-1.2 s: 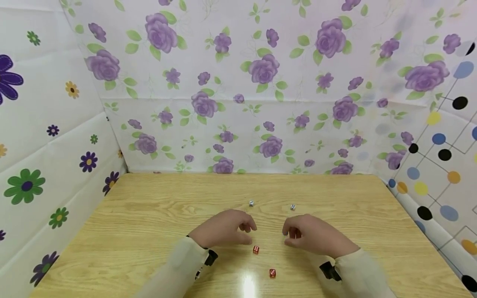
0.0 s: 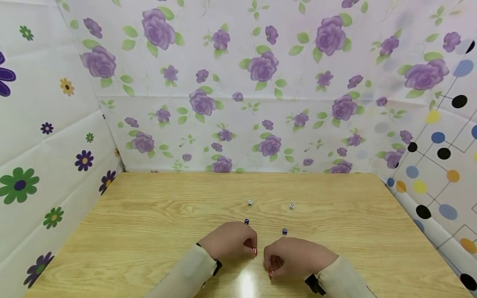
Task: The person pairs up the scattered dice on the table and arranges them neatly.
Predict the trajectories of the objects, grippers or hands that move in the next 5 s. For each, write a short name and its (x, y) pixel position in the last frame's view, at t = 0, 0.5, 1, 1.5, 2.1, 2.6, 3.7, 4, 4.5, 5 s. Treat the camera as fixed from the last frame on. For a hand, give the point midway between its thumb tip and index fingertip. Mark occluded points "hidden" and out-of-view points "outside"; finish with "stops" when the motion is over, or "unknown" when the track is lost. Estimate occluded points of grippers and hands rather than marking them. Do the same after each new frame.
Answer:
red die: (271, 273) (270, 274) (269, 268) (270, 259) (269, 249) (266, 255) (263, 258) stops
left hand: (251, 252) (251, 252) (250, 252) (245, 249) (244, 245) (248, 249) (248, 256) (248, 256) stops
right hand: (266, 271) (268, 272) (268, 266) (267, 255) (267, 248) (263, 252) (260, 257) (260, 258) stops

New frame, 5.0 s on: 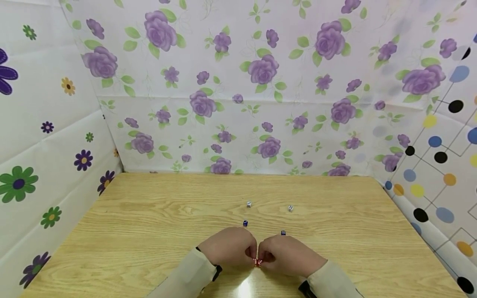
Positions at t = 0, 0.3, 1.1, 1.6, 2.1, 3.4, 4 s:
left hand: (250, 259) (250, 260) (250, 261) (249, 260) (243, 224) (242, 228) (242, 229)
right hand: (256, 262) (256, 262) (256, 262) (258, 261) (278, 228) (280, 232) (281, 232)

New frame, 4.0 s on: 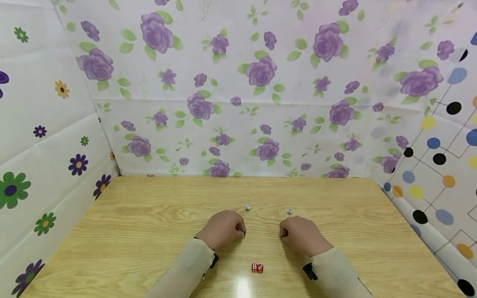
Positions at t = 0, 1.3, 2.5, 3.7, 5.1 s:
blue die: (281, 238) (276, 236) (276, 239) (271, 238) (269, 238)
right hand: (281, 235) (273, 237) (274, 236) (270, 236) (267, 236)

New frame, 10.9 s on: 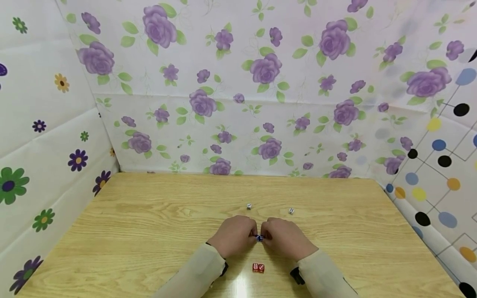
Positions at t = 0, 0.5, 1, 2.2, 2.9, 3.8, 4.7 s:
white die: (249, 206) (249, 206) (249, 206) (249, 213) (250, 216) (254, 217) (255, 217)
white die: (291, 211) (291, 211) hidden (290, 214) (284, 216) (269, 217) (267, 217)
left hand: (253, 235) (252, 236) (244, 215) (246, 212) (246, 216) (250, 217) (251, 217)
right hand: (259, 237) (260, 237) (282, 219) (287, 213) (282, 216) (267, 217) (264, 217)

